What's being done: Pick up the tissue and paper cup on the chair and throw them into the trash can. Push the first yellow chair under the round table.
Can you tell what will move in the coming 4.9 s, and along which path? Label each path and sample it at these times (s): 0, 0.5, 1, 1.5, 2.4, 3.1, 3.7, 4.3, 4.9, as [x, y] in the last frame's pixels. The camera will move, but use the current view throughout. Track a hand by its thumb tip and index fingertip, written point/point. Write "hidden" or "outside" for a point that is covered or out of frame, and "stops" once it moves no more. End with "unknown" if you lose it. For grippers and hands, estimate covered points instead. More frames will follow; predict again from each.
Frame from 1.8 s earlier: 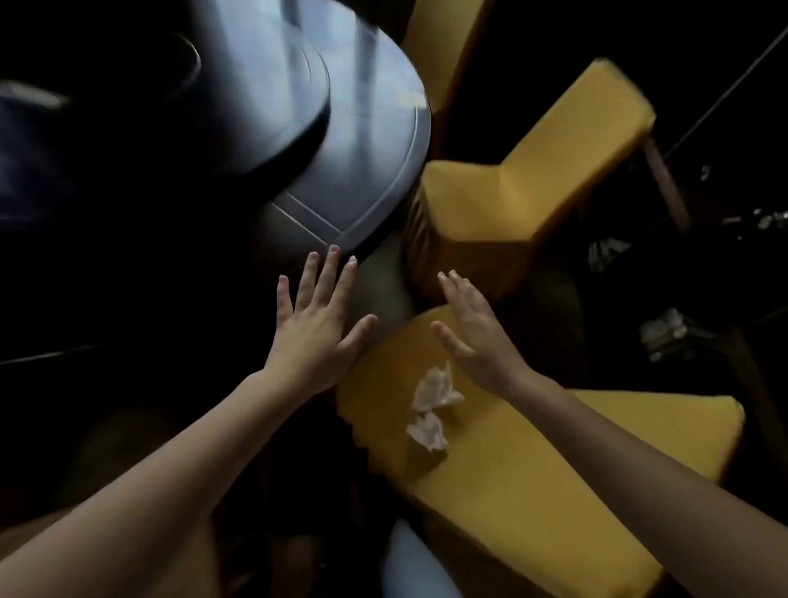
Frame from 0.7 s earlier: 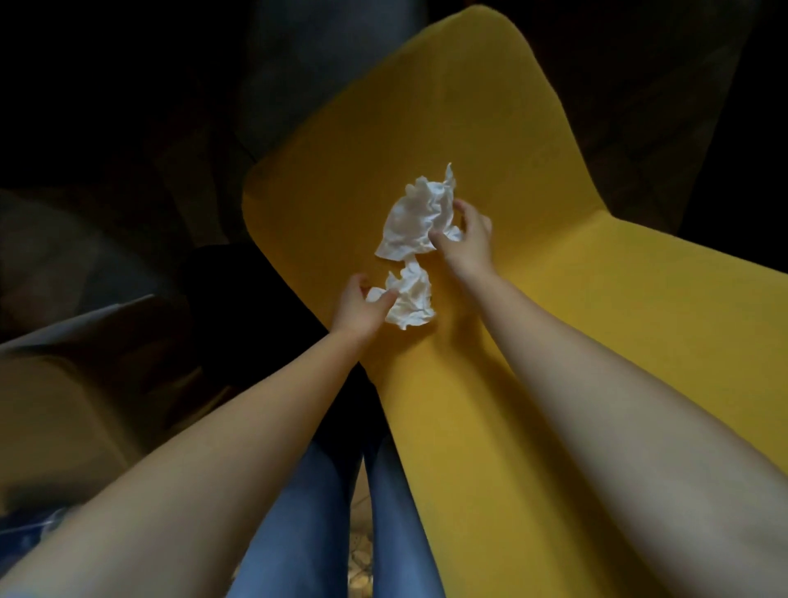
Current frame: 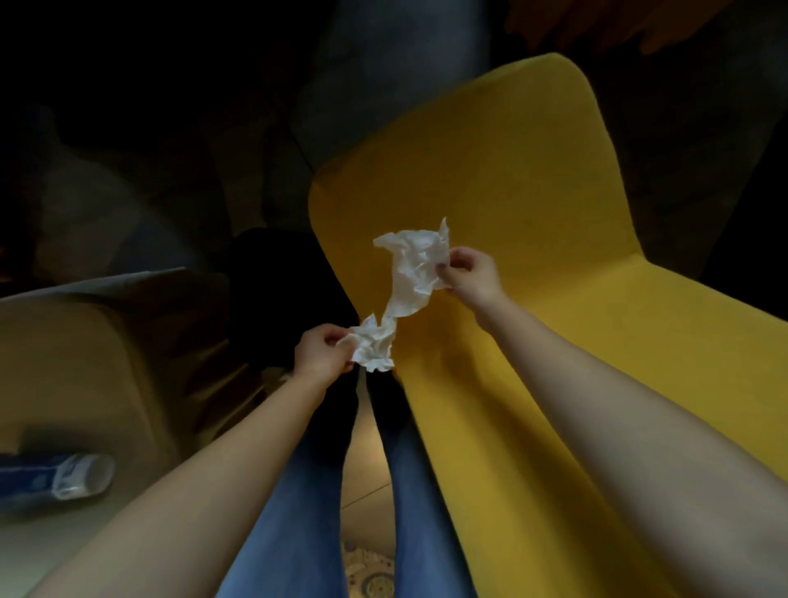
larger crumpled white tissue: [415, 264] [283, 313] [232, 328] hidden hidden hidden hidden hidden hidden
smaller crumpled white tissue: [373, 343] [265, 377] hidden hidden hidden hidden hidden hidden hidden
blue paper cup: [52, 478] [52, 478] [52, 478] [52, 478] [83, 468] [205, 368] [219, 327] hidden hidden
left hand: [351, 339]/[352, 337] [249, 380]/[254, 369] [222, 387]/[216, 368] outside [0, 506]/[8, 496] [160, 416]/[163, 410] [207, 385]/[189, 359] [185, 410]/[126, 343] unknown
right hand: [440, 266]/[436, 264] [308, 319]/[298, 308] [271, 343]/[277, 324] [159, 418]/[147, 426] [99, 463]/[121, 450] [252, 326]/[249, 317] [264, 333]/[286, 303] [231, 391]/[240, 321] unknown

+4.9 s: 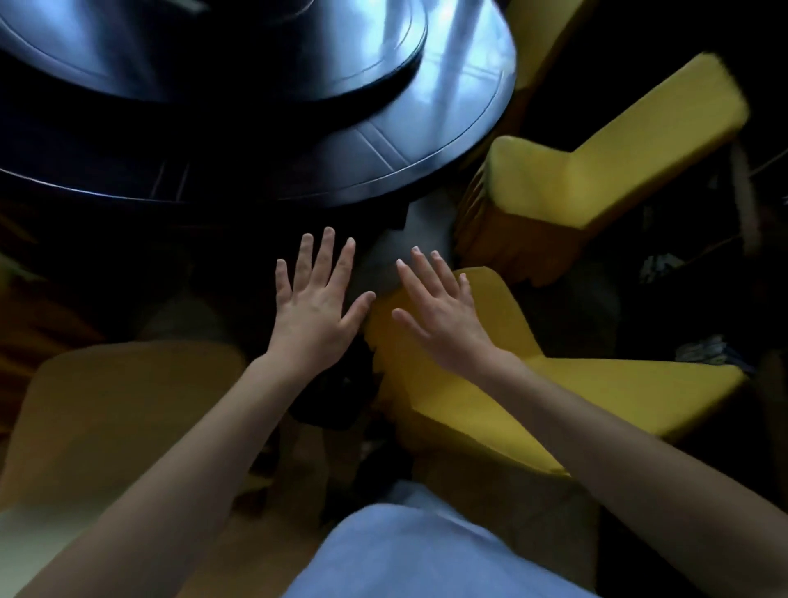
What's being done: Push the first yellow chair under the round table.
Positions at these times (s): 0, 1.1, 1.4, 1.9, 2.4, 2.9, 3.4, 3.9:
yellow covered chair: [517, 388] [517, 388] [461, 357] [449, 353] [433, 325] [425, 307] [415, 293] [410, 283]
left hand: [370, 289]/[348, 231] [698, 420]/[659, 358] [655, 448]/[614, 418] [648, 420]/[593, 394] [588, 340]/[535, 334] [561, 295]/[515, 298] [542, 263]/[501, 270] [523, 236]/[488, 244]
right hand: [395, 306]/[401, 258] [695, 405]/[680, 370] [688, 422]/[663, 386] [691, 394]/[655, 364] [631, 320]/[610, 304] [599, 279]/[590, 269] [586, 249]/[569, 242] [564, 222]/[549, 218]

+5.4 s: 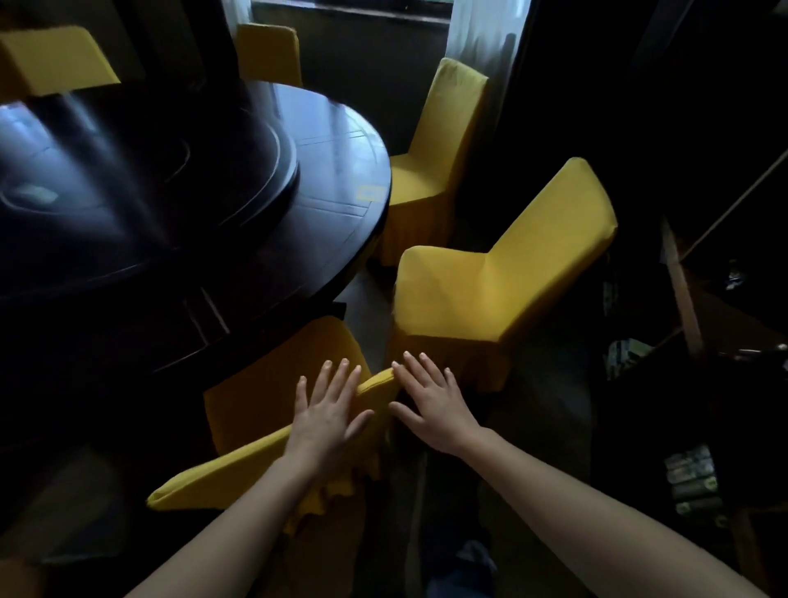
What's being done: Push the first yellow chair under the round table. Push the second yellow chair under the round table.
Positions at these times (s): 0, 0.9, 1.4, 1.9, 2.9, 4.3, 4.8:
yellow covered chair: [492, 286] [492, 286] [492, 286] [492, 286] [499, 279] [456, 263] [450, 262]
left hand: [371, 405]/[356, 360] [617, 302]/[604, 259] [618, 229]/[602, 200] [612, 184]/[596, 165] [609, 186]/[576, 201] [541, 193]/[512, 210] [531, 194]/[503, 213]
right hand: [390, 398]/[393, 357] [623, 311]/[634, 283] [629, 241]/[637, 220] [622, 187]/[627, 169] [590, 191]/[566, 189] [531, 179]/[514, 181] [527, 181]/[513, 183]

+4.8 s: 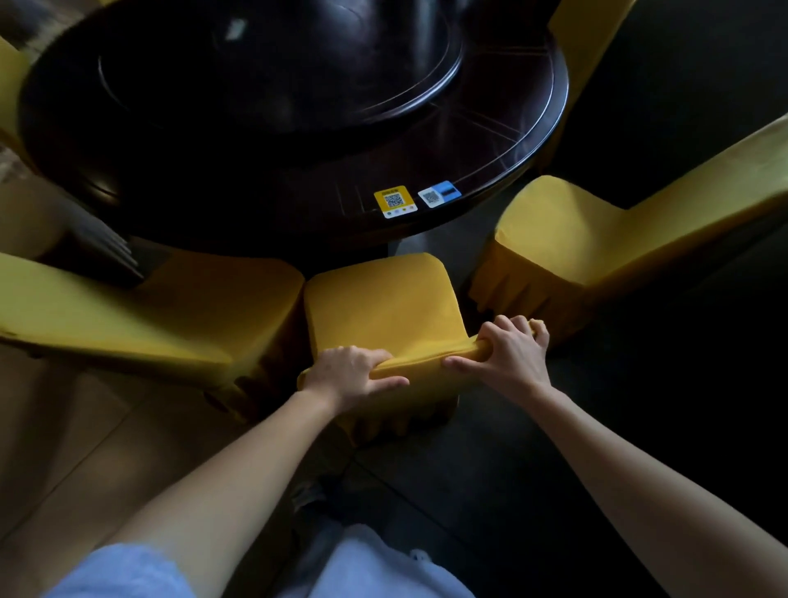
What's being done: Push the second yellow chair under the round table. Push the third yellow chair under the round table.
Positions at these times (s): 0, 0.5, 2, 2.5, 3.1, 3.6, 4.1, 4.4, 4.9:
yellow covered chair: [392, 345] [398, 314] [464, 276] stops
left hand: [404, 376]/[387, 357] [412, 311]/[392, 298] [519, 238]/[514, 203] [757, 227]/[754, 184] outside outside outside outside/[760, 108] outside/[761, 183]
right hand: [444, 358]/[479, 346] [447, 291]/[469, 278] [536, 255]/[552, 225] [733, 254]/[765, 225] outside outside outside outside outside/[779, 142]

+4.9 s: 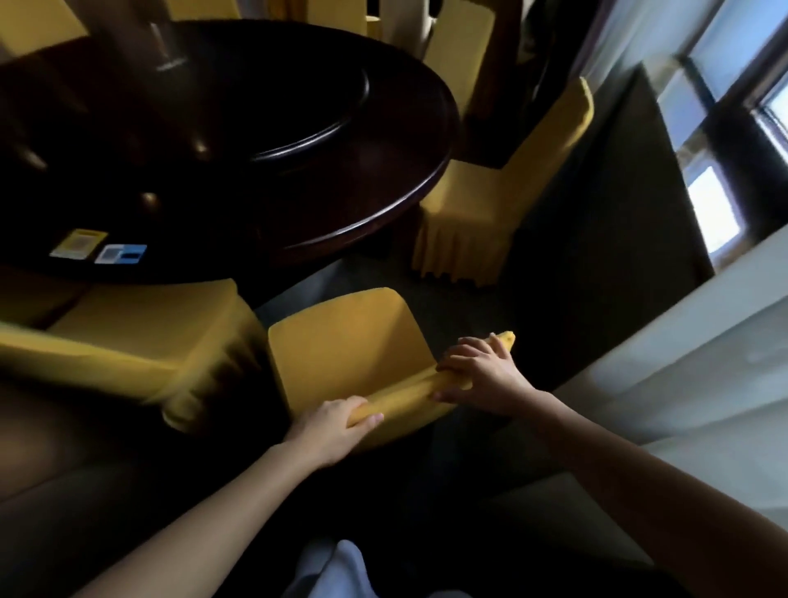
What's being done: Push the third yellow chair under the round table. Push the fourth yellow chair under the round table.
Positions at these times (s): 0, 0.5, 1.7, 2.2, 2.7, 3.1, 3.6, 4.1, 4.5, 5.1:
yellow covered chair: [369, 370] [374, 366] [356, 343] [353, 329] [344, 324] [336, 316] [339, 309] [340, 309] [330, 333] [330, 333]
left hand: [381, 410]/[369, 402] [390, 410]/[375, 393] [368, 344]/[349, 339] [329, 313]/[309, 319] [339, 302]/[318, 313] [328, 280]/[312, 291] [337, 274]/[319, 289] [358, 259]/[347, 252] [427, 212]/[417, 189] [516, 170]/[507, 151]
right hand: [433, 393]/[434, 362] [444, 381]/[445, 353] [410, 314]/[433, 314] [394, 311]/[404, 295] [400, 301]/[397, 279] [373, 276]/[383, 261] [372, 261]/[384, 261] [378, 251]/[385, 256] [445, 222]/[446, 206] [537, 178]/[543, 161]

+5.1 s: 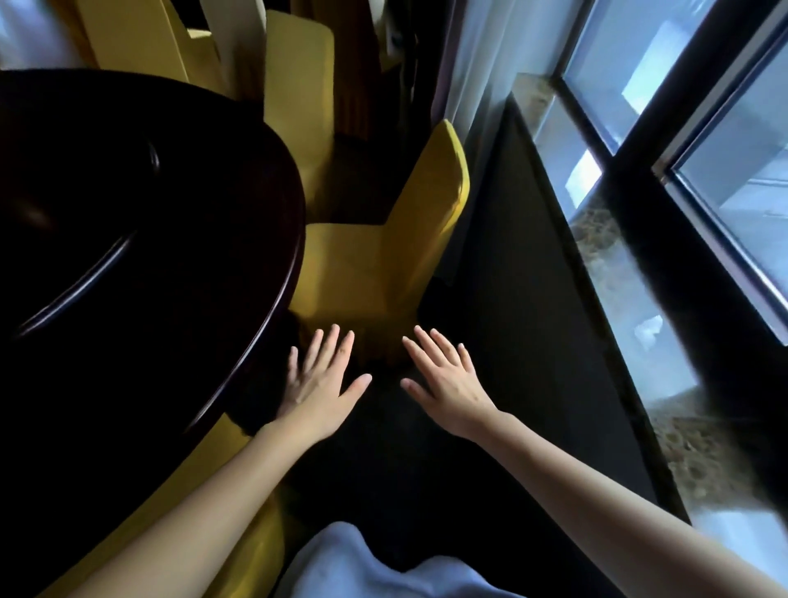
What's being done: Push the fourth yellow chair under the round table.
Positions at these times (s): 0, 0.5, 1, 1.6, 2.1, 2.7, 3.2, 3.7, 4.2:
yellow covered chair: [379, 253] [379, 253] [379, 253] [379, 253] [388, 252] [389, 245] [365, 242] [353, 231] [349, 212]
left hand: [365, 369]/[348, 326] [411, 288]/[398, 253] [435, 204]/[424, 182] [475, 174]/[453, 173] [468, 172]/[446, 186] [456, 187]/[437, 190] [423, 183]/[402, 198] [394, 183]/[379, 194] [382, 174]/[373, 193]
right hand: [401, 377]/[407, 333] [443, 292]/[449, 260] [463, 202]/[469, 176] [470, 162]/[467, 140] [461, 161]/[440, 141] [455, 173]/[435, 155] [416, 183]/[391, 166] [391, 175]/[365, 159] [382, 174]/[356, 159]

